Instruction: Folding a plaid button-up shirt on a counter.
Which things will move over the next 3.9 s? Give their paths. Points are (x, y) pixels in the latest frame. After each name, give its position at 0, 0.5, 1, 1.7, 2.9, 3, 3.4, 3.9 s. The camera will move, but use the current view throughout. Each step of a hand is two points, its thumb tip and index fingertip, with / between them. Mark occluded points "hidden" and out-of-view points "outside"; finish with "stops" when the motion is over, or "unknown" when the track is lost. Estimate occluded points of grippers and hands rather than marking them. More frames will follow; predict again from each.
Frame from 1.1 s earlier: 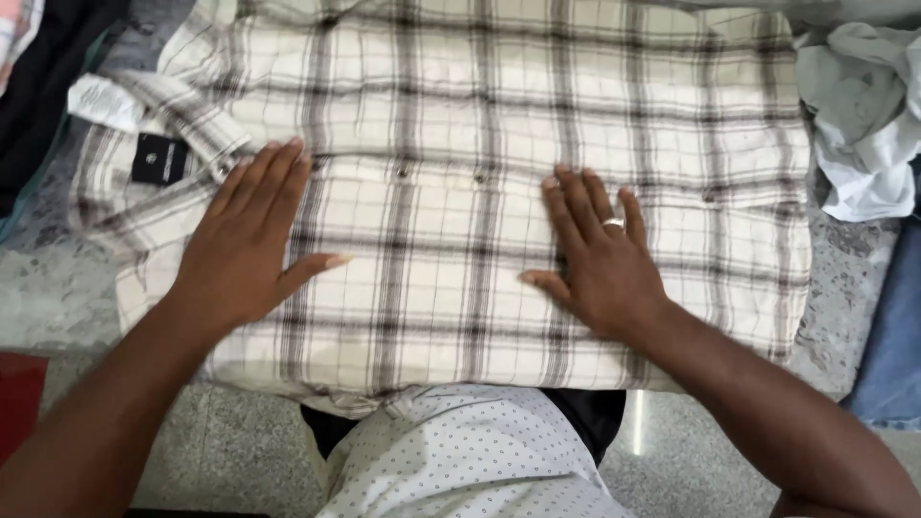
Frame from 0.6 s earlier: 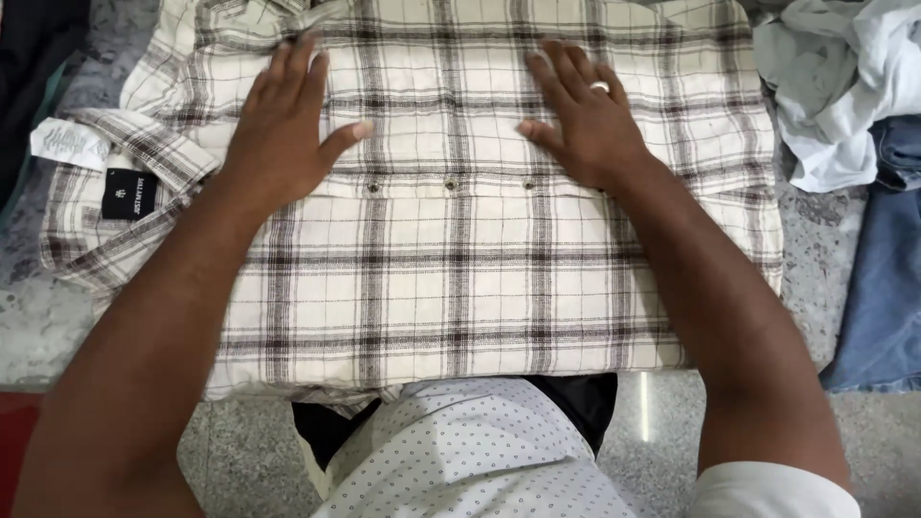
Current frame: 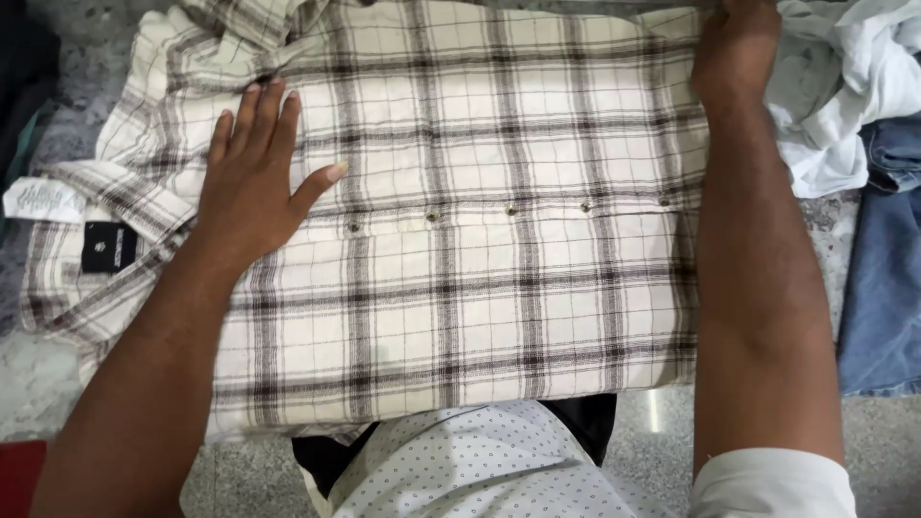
cream and brown plaid button-up shirt: (432, 217) (429, 217) (427, 224) (434, 232) (442, 229) (442, 230) (432, 236) (440, 242)
left hand: (336, 174)/(289, 95) (335, 173)/(291, 94) (332, 177)/(288, 99) (298, 156)/(266, 103) (204, 131)/(148, 76) (204, 133)/(141, 79) (281, 155)/(230, 87) (312, 175)/(243, 92)
right hand: (719, 22)/(713, 4) (687, 15)/(707, 11) (716, 29)/(732, 9) (551, 89)/(557, 42) (536, 141)/(555, 58) (557, 128)/(582, 49) (508, 157)/(521, 76) (559, 134)/(599, 60)

